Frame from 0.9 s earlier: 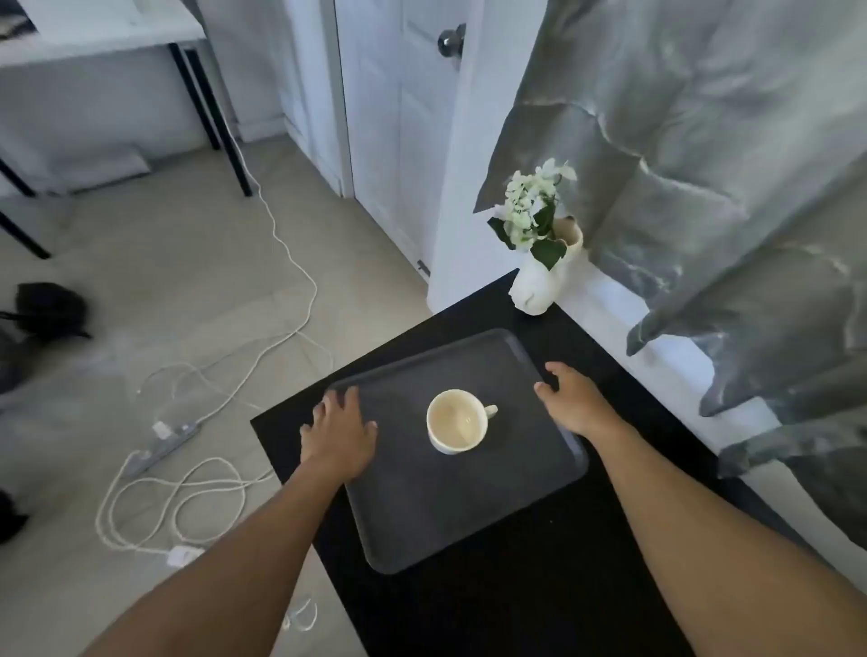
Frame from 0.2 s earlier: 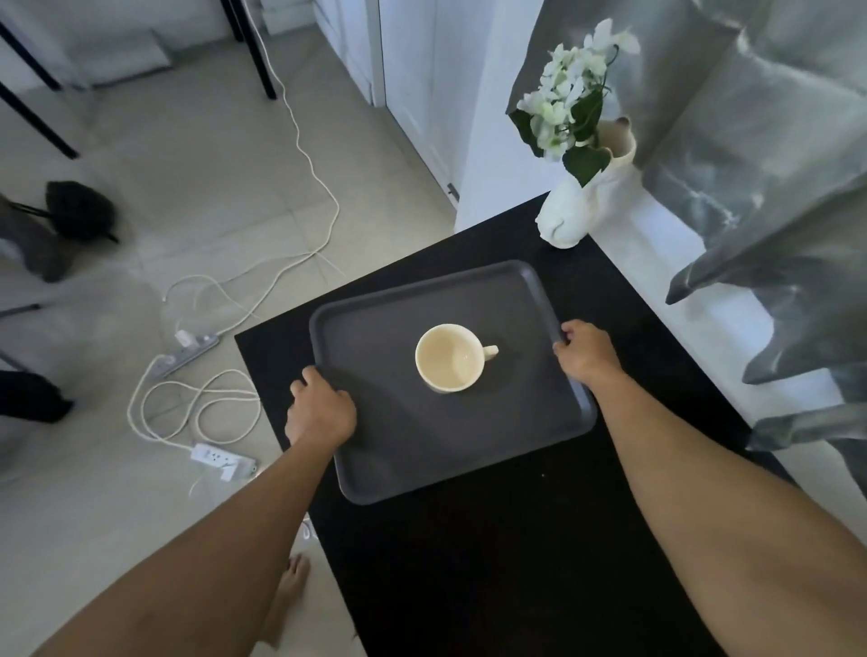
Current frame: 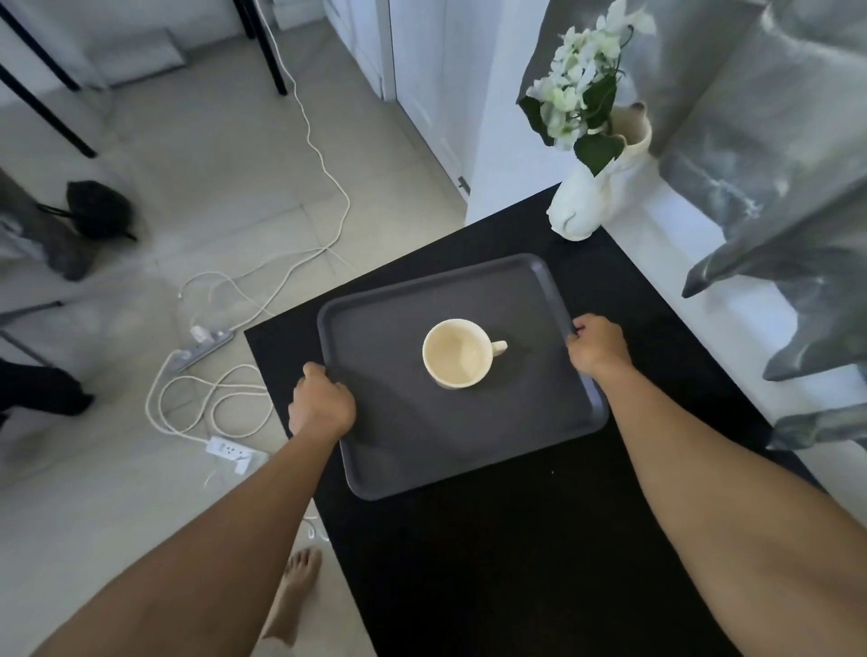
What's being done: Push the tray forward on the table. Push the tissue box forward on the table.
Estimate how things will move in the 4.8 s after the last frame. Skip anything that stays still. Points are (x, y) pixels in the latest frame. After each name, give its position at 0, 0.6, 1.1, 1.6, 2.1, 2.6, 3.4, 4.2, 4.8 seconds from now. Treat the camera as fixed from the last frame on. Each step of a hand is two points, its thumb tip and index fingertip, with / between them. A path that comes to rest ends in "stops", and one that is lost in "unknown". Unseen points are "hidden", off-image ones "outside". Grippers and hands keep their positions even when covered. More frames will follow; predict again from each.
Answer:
dark gray tray: (462, 373) (482, 382) (538, 378) (579, 386) (596, 372) (600, 366) stops
cream cup: (458, 354) (477, 360) (543, 355) (597, 370) (611, 362) (613, 358) (618, 354) stops
left hand: (333, 386)/(322, 377) (348, 362)/(340, 351) (416, 303)/(411, 285) (503, 276)/(505, 263) (534, 265)/(540, 257) (541, 265)/(548, 257) (549, 260)/(554, 252) (658, 280)/(631, 292) outside
right hand: (575, 337)/(577, 326) (605, 369)/(603, 365) (685, 433)/(668, 436) (690, 489)/(679, 495) (693, 491)/(681, 491) (691, 486)/(685, 480) (690, 483)/(692, 479) (745, 483)/(721, 488) outside

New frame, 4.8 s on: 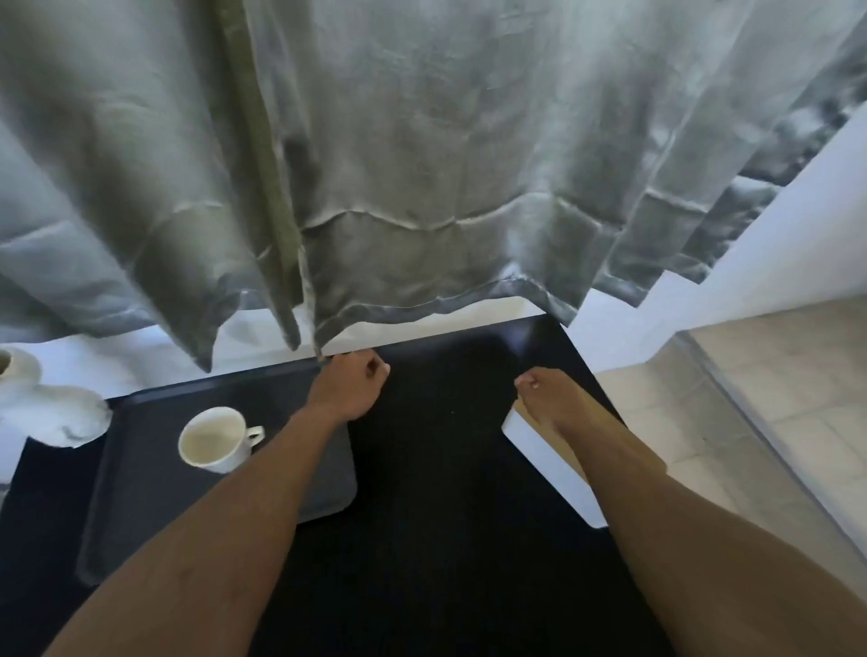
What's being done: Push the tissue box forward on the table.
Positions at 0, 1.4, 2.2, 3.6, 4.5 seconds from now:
white tissue box with wooden lid: (576, 458) (577, 454) (500, 399) (459, 345) (459, 338)
left hand: (385, 364)/(382, 375) (555, 418)/(525, 413) (474, 393)/(443, 383) (433, 335)/(409, 342) (421, 336)/(403, 344)
right hand: (527, 383)/(519, 389) (620, 472)/(632, 481) (542, 388)/(550, 384) (496, 325)/(501, 325) (502, 316)/(504, 330)

